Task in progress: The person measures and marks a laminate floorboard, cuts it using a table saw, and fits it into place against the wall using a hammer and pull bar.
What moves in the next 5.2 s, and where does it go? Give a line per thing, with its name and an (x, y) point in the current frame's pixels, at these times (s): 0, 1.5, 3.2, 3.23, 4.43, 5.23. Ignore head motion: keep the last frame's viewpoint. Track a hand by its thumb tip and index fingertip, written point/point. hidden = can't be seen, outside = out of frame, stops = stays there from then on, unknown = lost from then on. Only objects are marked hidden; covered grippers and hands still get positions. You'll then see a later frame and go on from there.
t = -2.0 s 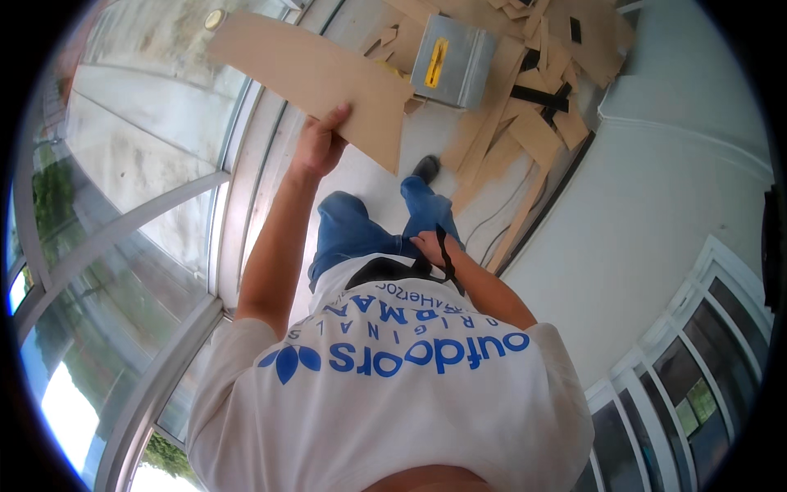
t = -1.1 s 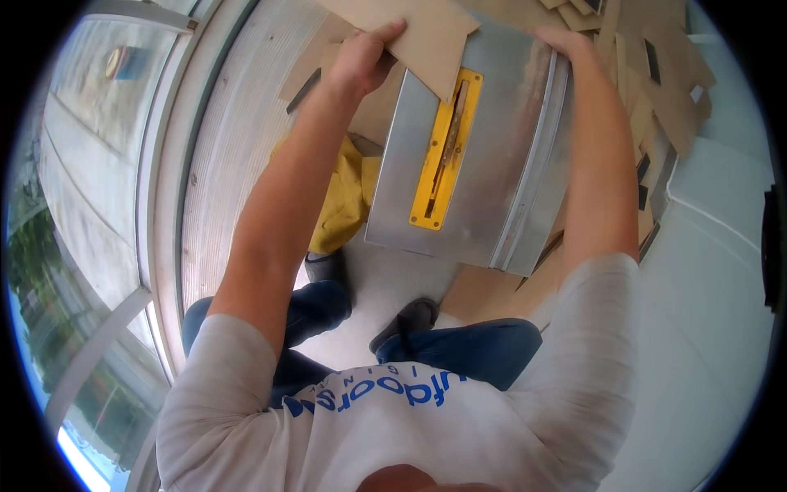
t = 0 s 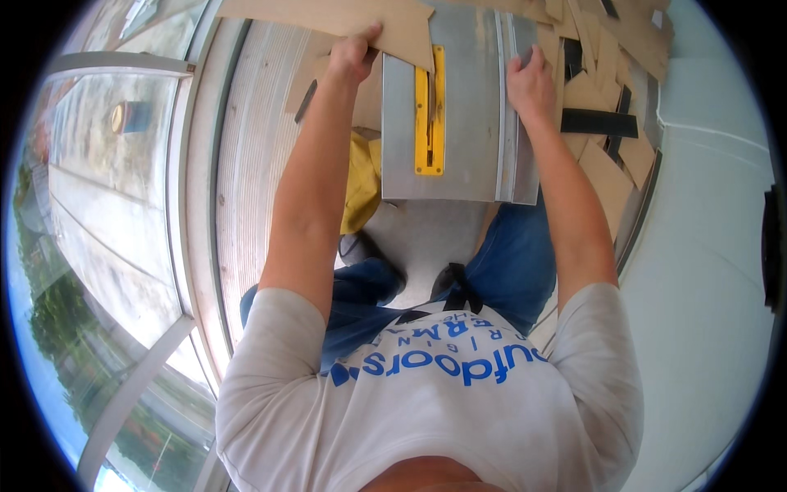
light wood laminate floorboard: (334, 12) (329, 29) (330, 27) (330, 28) (331, 48) (329, 52)
left hand: (377, 21)/(375, 19) (370, 38)/(368, 31) (369, 33)/(373, 28) (370, 34)/(373, 29) (378, 58)/(367, 48) (378, 71)/(369, 58)

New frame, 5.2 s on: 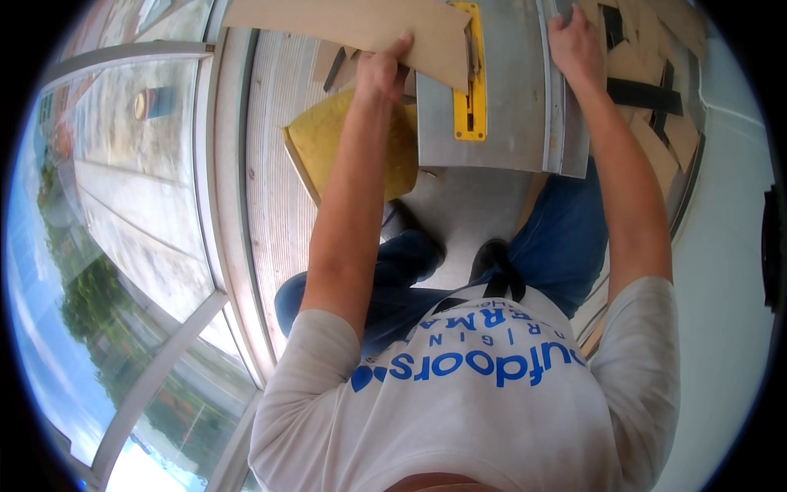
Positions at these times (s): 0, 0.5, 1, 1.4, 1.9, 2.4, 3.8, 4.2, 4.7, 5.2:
light wood laminate floorboard: (354, 18) (346, 4) (359, 2) (360, 8) (356, 26) (361, 31) hidden hidden outside (369, 472)
left hand: (408, 35)/(398, 23) (394, 9)/(393, 3) (403, 2)/outside (407, 15)/(396, 4) (404, 32)/(396, 20) (408, 37)/(403, 24) unknown
right hand: (563, 20)/(584, 12) (555, 13)/(575, 3) (556, 15)/(577, 5) (558, 15)/(578, 7) (562, 19)/(582, 9) (566, 19)/(585, 10) (577, 356)/(563, 346) outside outside (360, 480)/(354, 476)

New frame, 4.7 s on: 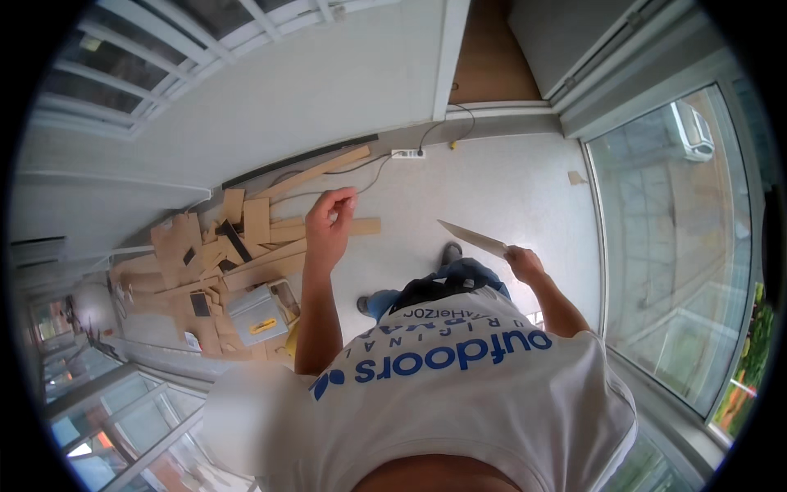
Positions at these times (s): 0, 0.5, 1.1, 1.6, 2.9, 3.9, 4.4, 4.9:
light wood laminate floorboard: (480, 240) (555, 276) (557, 109) (530, 3) outside outside outside outside
right hand: (508, 255)/(509, 256) (569, 283)/(572, 288) (589, 186)/(588, 190) (551, 8)/(555, 14) outside outside outside outside

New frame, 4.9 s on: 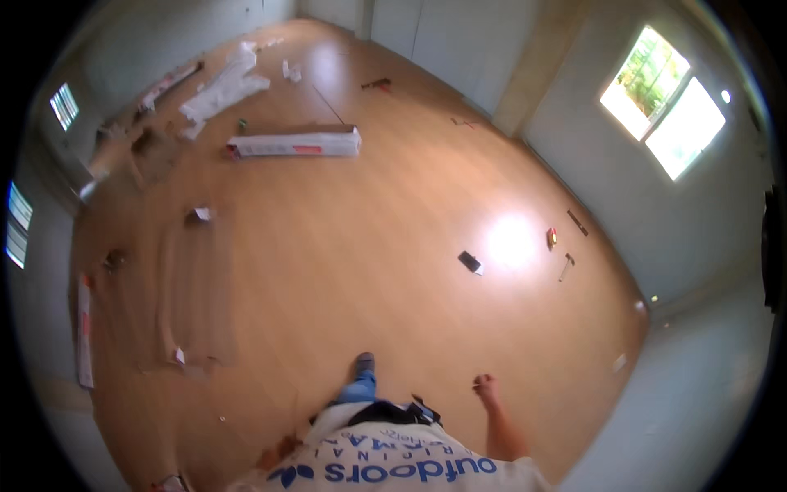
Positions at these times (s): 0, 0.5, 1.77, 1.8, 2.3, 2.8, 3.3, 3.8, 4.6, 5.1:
light wood laminate floorboard: (288, 381) (320, 219) (430, 75) (432, 74) (441, 63) (458, 48) (450, 89) (451, 100) (459, 98) (460, 98)
left hand: (304, 440)/(295, 436) (329, 236)/(314, 230) (426, 71)/(422, 78) (428, 70)/(424, 76) (439, 58)/(434, 63) (457, 46)/(452, 49) (458, 93)/(455, 93) (460, 101)/(459, 102) (447, 92)/(448, 93) (449, 92)/(449, 93)
right hand: (477, 373)/(474, 377) (478, 284)/(477, 289) (464, 85)/(466, 91) (464, 88)/(466, 93) (471, 79)/(469, 83) (471, 60)/(470, 62) (461, 93)/(465, 91) (457, 105)/(462, 101) (467, 109)/(472, 103) (470, 109)/(475, 102)

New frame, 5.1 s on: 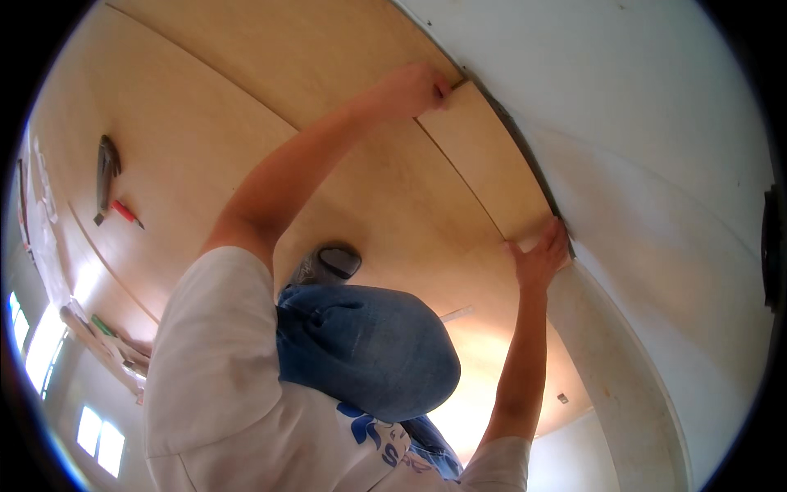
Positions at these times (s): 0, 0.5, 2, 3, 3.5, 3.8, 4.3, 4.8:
light wood laminate floorboard: (494, 162) (490, 165) (510, 194) (510, 189) (510, 194) (512, 192) (506, 178) (514, 185)
left hand: (440, 105)/(441, 95) (443, 101)/(439, 94) (481, 170)/(520, 145) (483, 173)/(520, 140) (494, 171)/(522, 142) (498, 174)/(522, 148) (504, 178)/(522, 149) (506, 178)/(523, 152)
right hand: (512, 243)/(556, 218) (530, 231)/(558, 218) (531, 226)/(561, 226) (534, 218)/(558, 221) (545, 226)/(558, 222) (553, 236)/(562, 224) (541, 217)/(555, 208) (541, 214)/(554, 205)

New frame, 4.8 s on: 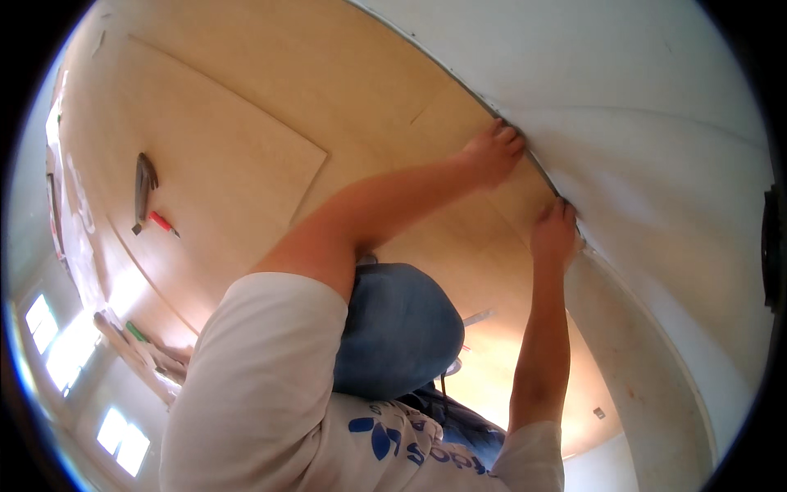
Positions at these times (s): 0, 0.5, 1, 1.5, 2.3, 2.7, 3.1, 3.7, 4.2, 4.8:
claw hammer: (143, 191) (143, 191) (143, 191) (140, 197) (172, 195) (208, 235) (195, 225) (470, 200) (489, 238) (497, 274)
dark metal pull bar: (139, 187) (139, 187) (139, 187) (137, 202) (169, 206) (219, 269) (206, 249) (454, 249) (465, 257) (477, 245)
left hand: (504, 175)/(519, 147) (507, 170)/(521, 143) (271, 131)/(271, 118) (147, 182)/(131, 177) (178, 200)/(163, 203) (220, 228)/(207, 220) (217, 226)/(188, 214) (493, 205)/(479, 189) (505, 246)/(492, 225) (518, 215)/(517, 208)
right hand: (547, 208)/(560, 199) (543, 210)/(560, 198) (474, 243)/(495, 230) (476, 233)/(498, 220) (447, 249)/(470, 241) (447, 235)/(468, 223) (435, 230)/(447, 213) (431, 225)/(467, 211) (455, 245)/(487, 237) (501, 271)/(497, 258)

